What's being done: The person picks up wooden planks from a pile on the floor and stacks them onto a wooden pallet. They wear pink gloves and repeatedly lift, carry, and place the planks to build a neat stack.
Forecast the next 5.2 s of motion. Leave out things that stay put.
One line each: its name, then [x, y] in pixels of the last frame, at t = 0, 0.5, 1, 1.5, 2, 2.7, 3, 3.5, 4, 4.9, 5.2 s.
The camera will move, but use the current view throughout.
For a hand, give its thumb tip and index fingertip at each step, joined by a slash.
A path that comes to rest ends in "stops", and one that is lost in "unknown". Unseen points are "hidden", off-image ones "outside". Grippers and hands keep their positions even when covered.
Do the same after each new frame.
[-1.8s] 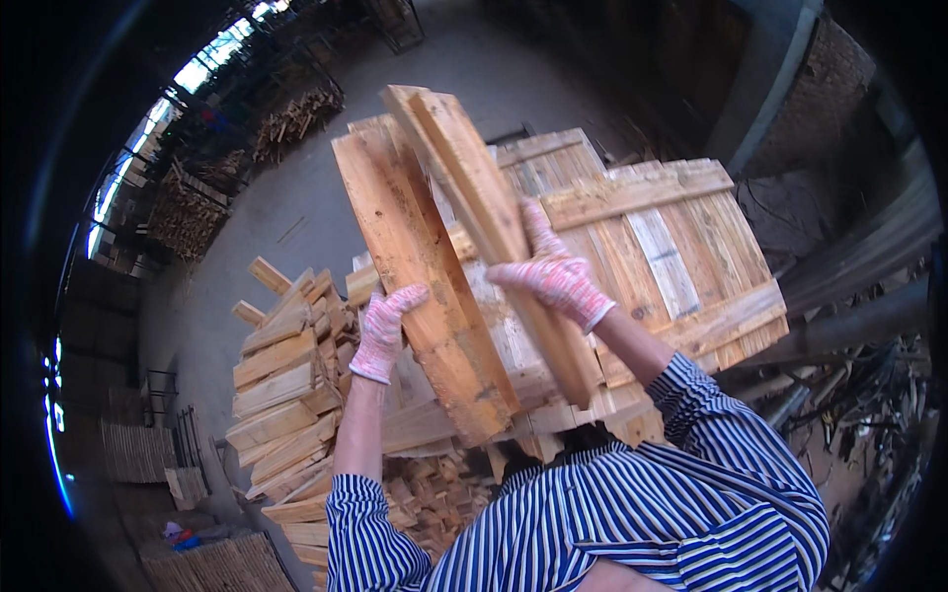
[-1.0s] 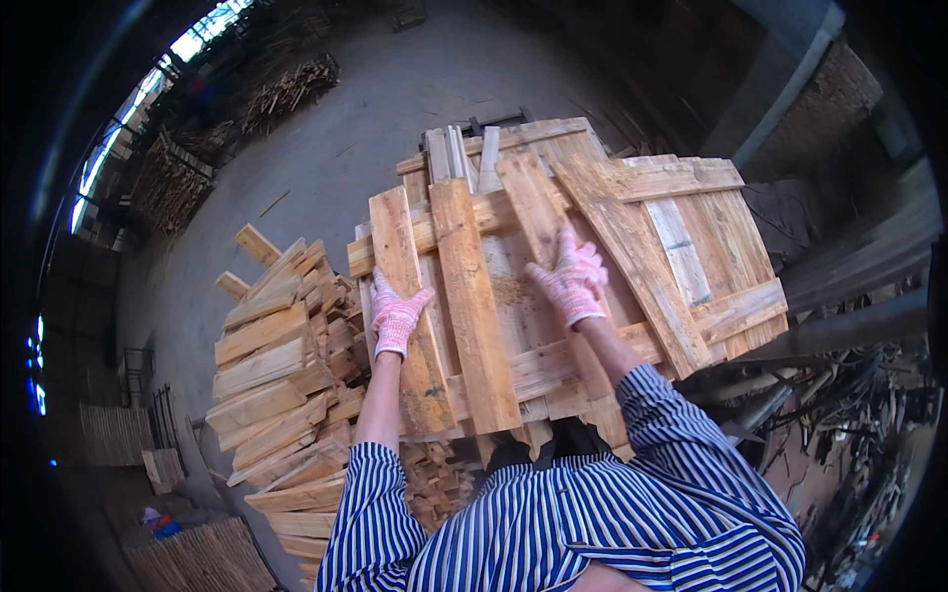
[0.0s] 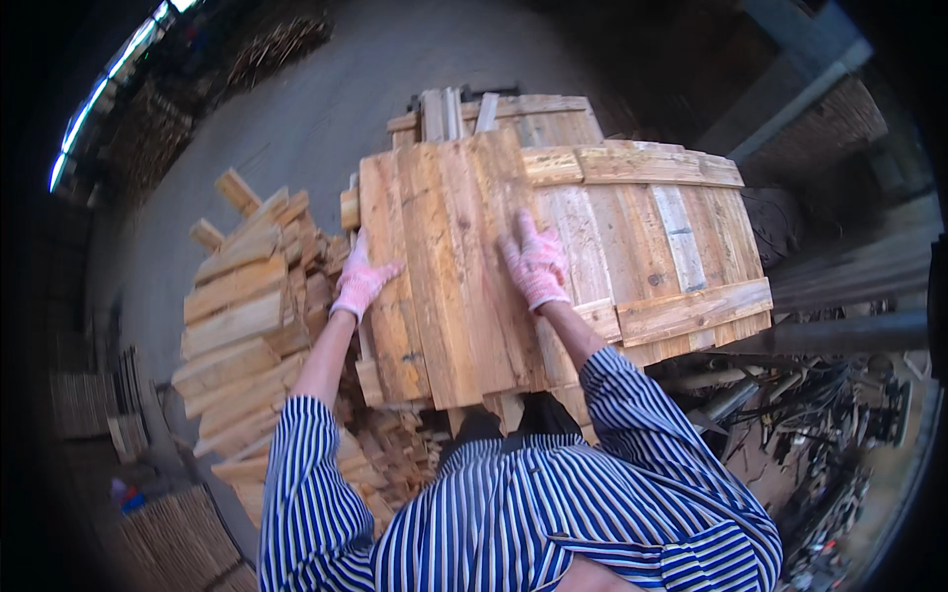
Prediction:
brown wooden plank: [518, 259] [511, 263] [508, 277] [495, 258] stops
bundle of wooden planks: hidden hidden hidden [310, 483] [328, 458] [346, 462] [362, 468] [364, 468] [367, 499] [173, 342] [356, 170]
left hand: [400, 266]/[365, 230] [385, 244]/[379, 250] [375, 246]/[361, 262] [350, 473]/[339, 507] [366, 489]/[363, 485] [331, 516]/[334, 512] [361, 538]/[355, 571] [369, 563]/[370, 572] [402, 534]/[398, 533] [269, 431]/[247, 385] [369, 258]/[366, 219]
right hand: [501, 242]/[526, 213] [503, 244]/[535, 210] [499, 242]/[532, 209] [501, 233]/[529, 199] [338, 486]/[347, 462] [349, 510]/[364, 489] [351, 508]/[368, 511] [363, 509]/[376, 502] [389, 530]/[377, 499] [316, 453]/[250, 336] [389, 301]/[439, 163]

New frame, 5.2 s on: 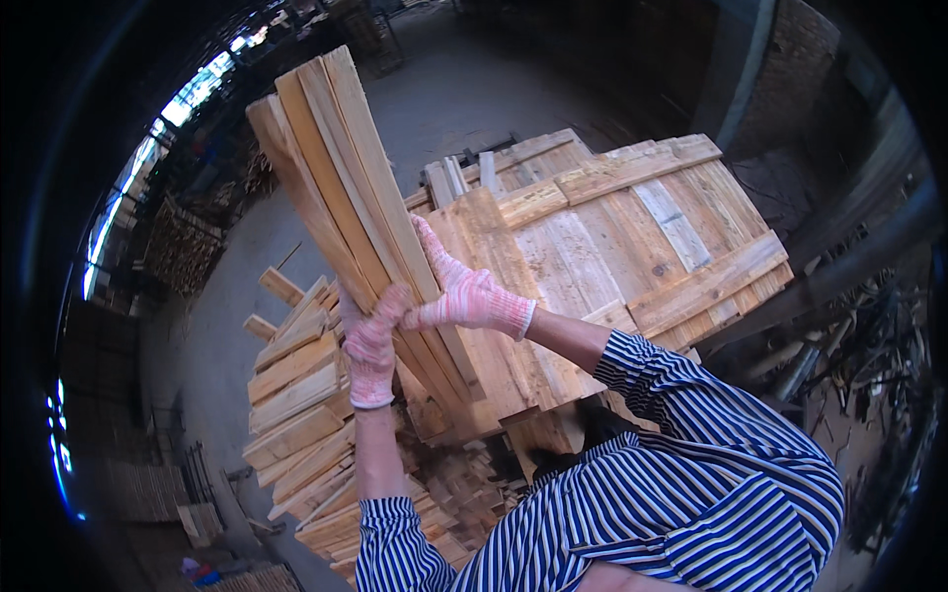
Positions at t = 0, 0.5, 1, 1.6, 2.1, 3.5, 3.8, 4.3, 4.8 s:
bundle of wooden planks: [370, 244] [501, 302] [491, 307] [502, 313] [571, 231] [559, 292] stops
light tan plank: [397, 222] [674, 234] [673, 240] [673, 240] [673, 240] [645, 261] [650, 248] [654, 253] [521, 243]
left hand: [388, 304]/[380, 276] [459, 262]/[470, 260] [452, 271]/[467, 267] [469, 264]/[484, 264] [543, 267]/[518, 227] [555, 310]/[520, 257] [397, 326]/[362, 339] [408, 343]/[404, 352] [436, 498]/[427, 534]
right hand: [401, 326]/[421, 216] [649, 237]/[678, 201] [525, 281]/[560, 247] [574, 278]/[593, 244] [577, 264]/[595, 229] [633, 238]/[639, 217] [644, 234]/[651, 212] [646, 234]/[653, 212] [647, 227]/[655, 203]

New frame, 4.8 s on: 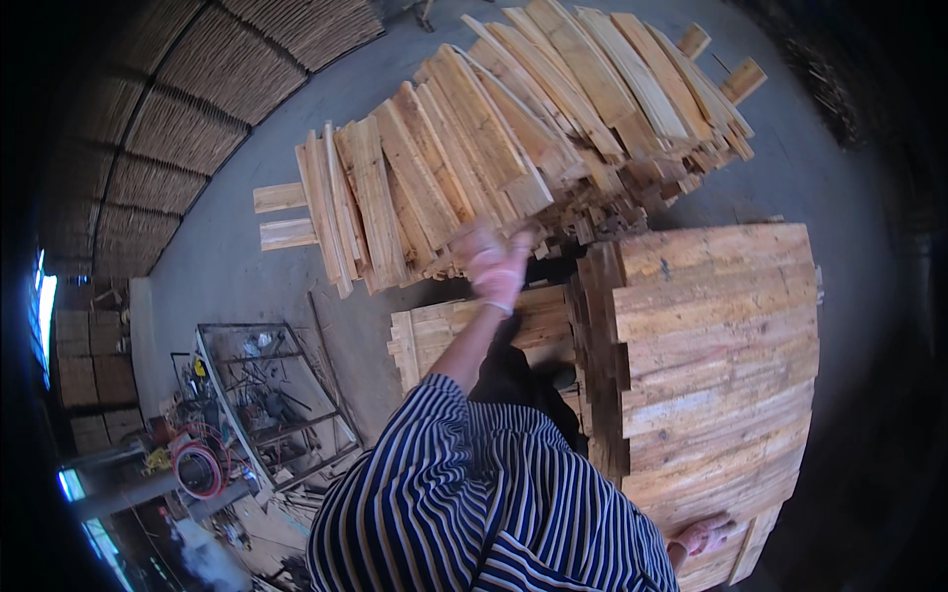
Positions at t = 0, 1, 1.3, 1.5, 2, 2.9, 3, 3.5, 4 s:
pair of knotty planks: hidden [382, 216] [401, 246] [432, 178] [719, 266] [803, 405] [815, 424] [774, 426] [765, 397]
left hand: [530, 240]/[477, 220] [391, 224]/[379, 232] [378, 217]/[396, 223] [411, 167]/[438, 177] [723, 224]/[738, 245] [792, 432]/[807, 365] [733, 453]/[789, 395] [750, 425]/[796, 352] [385, 189]/[333, 208]
right hand: [725, 514]/[737, 524] [418, 248]/[456, 215] [392, 282]/[421, 237] [424, 253]/[464, 199] [667, 283]/[741, 290] [804, 418]/[821, 408] [799, 448]/[824, 451] [798, 462]/[810, 462] [721, 324]/[751, 290]

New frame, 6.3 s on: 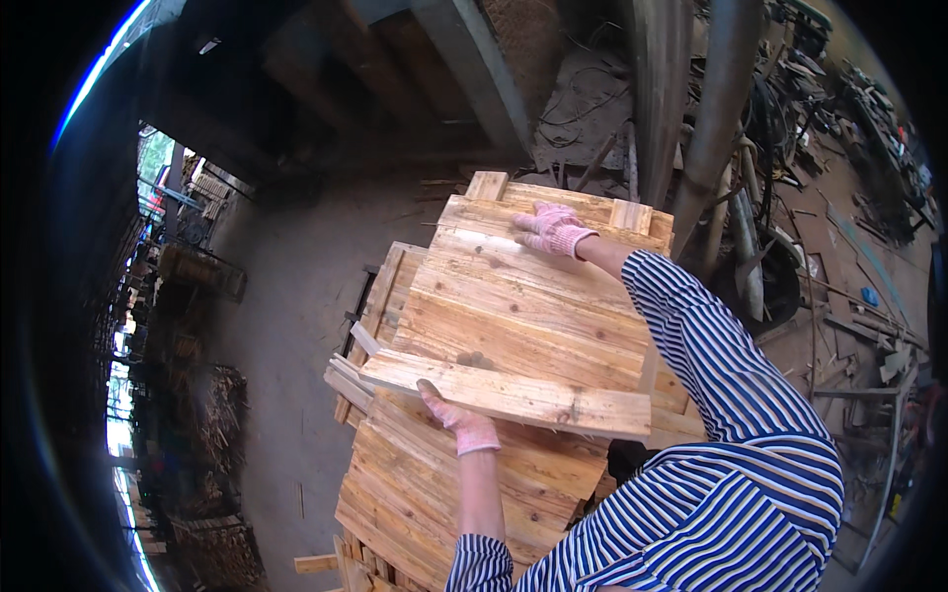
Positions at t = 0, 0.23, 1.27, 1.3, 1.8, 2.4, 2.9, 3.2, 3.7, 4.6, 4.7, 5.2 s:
yellowish wooden plank: [548, 237] [533, 252] [533, 252] [533, 252] [533, 252] [533, 252] [533, 252] [533, 252] [533, 252] [533, 252] [533, 252] [533, 266]
pale whitish plank: [504, 397] [516, 329] [523, 210] [517, 222] [525, 220] [536, 218] stops
brown grained plank: hidden hidden hidden hidden outside outside outside [452, 589] [473, 561] [494, 548] stops
pale narrow plank: hidden hidden hidden hidden hidden outside outside [604, 559] [608, 513] [642, 358] stops
left hand: [416, 385]/[440, 362] [421, 329]/[444, 315] [460, 520]/[415, 540] [453, 559]/[424, 584] outside outside outside outside outside/[436, 571] [409, 251]/[388, 250] [413, 246]/[396, 248] [404, 226]/[385, 231]
right hand: [516, 251]/[515, 225] [488, 356]/[476, 308] [524, 204]/[517, 183] [512, 215]/[501, 194] [465, 573]/[429, 588] outside outside [593, 572]/[589, 544] [589, 511]/[588, 511] [630, 357]/[629, 360] [628, 361]/[632, 362] [626, 371]/[627, 364]

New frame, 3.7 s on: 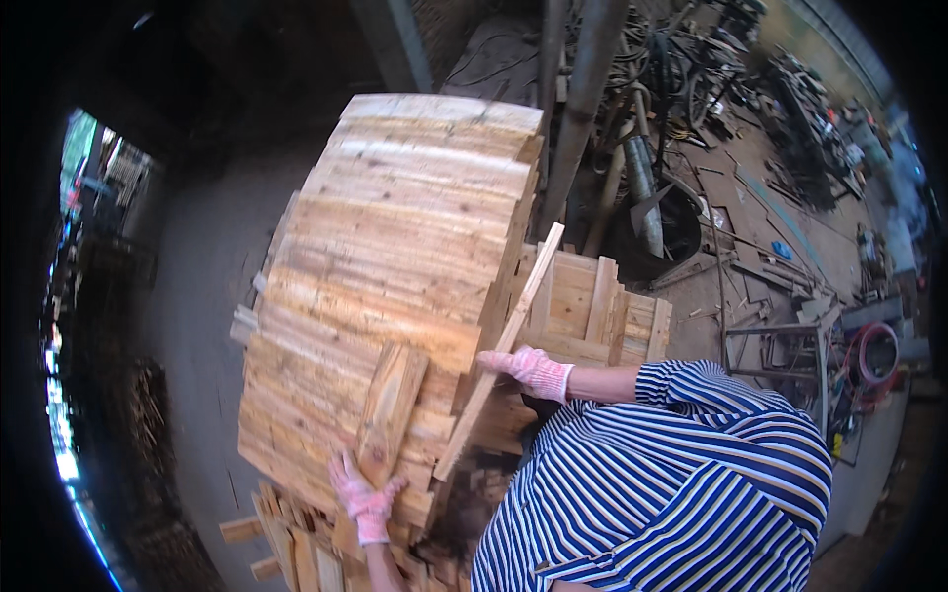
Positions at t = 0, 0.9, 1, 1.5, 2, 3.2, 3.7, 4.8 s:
brown grained plank: [378, 437] [397, 421] [397, 421] [397, 421] hidden [366, 457] [279, 390] [275, 391]
pale narrow plank: [499, 352] [527, 228] [528, 228] [527, 228] [525, 231] [426, 106] [327, 201] [327, 199]
left hand: [408, 482]/[342, 450] [335, 148]/[316, 150] [338, 146]/[323, 151] [333, 129]/[316, 136] [357, 121]/[334, 119] [387, 461]/[327, 445] [289, 379]/[253, 368] [382, 580]/[404, 575]
right hand: [481, 352]/[484, 368] [513, 216]/[516, 232] [512, 220]/[520, 235] [508, 223]/[514, 236] [508, 226]/[512, 244] [424, 116]/[414, 80] [354, 184]/[313, 187] [365, 405]/[315, 431]

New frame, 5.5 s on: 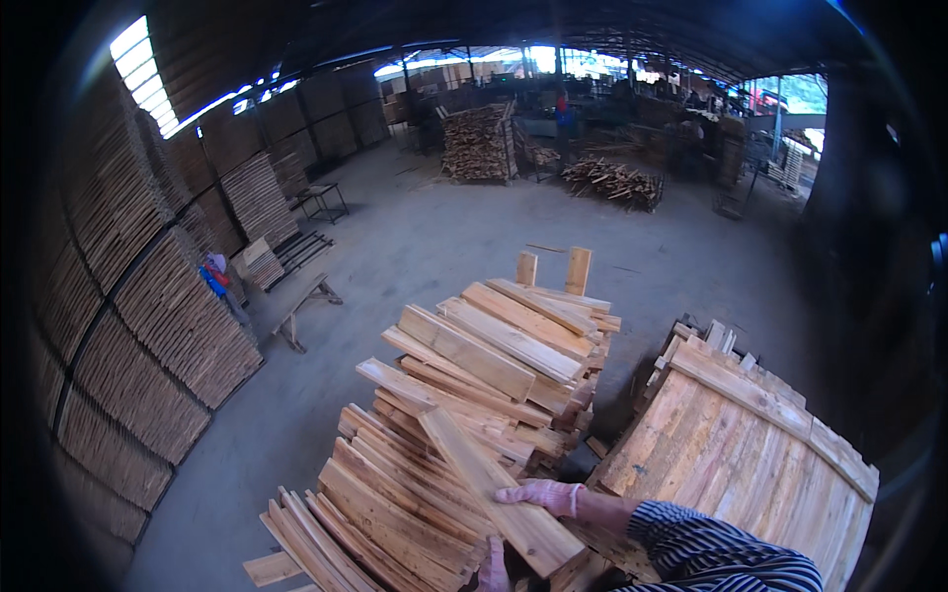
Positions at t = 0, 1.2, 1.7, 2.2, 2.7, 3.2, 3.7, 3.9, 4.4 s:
bright orange plank: hidden [724, 511] [729, 522] [691, 505] [656, 491] stops
pale wide plank: [501, 488] [825, 573] [801, 581] [795, 575] stops
bundle of pale planks: hidden hidden hidden hidden [458, 434] [451, 405] [444, 448] [485, 510] [586, 389]
left hand: [486, 529]/[513, 525] [686, 529]/[708, 474] [681, 546]/[708, 500] [693, 548]/[704, 499] [515, 464]/[472, 466] [474, 392]/[452, 415] [439, 457]/[447, 455] [462, 532]/[479, 526] [557, 464]/[546, 429]
right hand: [496, 495]/[495, 508] [814, 591]/[831, 543] outside/[801, 562] [758, 551]/[775, 501] [655, 547]/[657, 502] [616, 558]/[633, 521] [535, 503]/[552, 466] [488, 479]/[471, 504] [595, 421]/[566, 387]

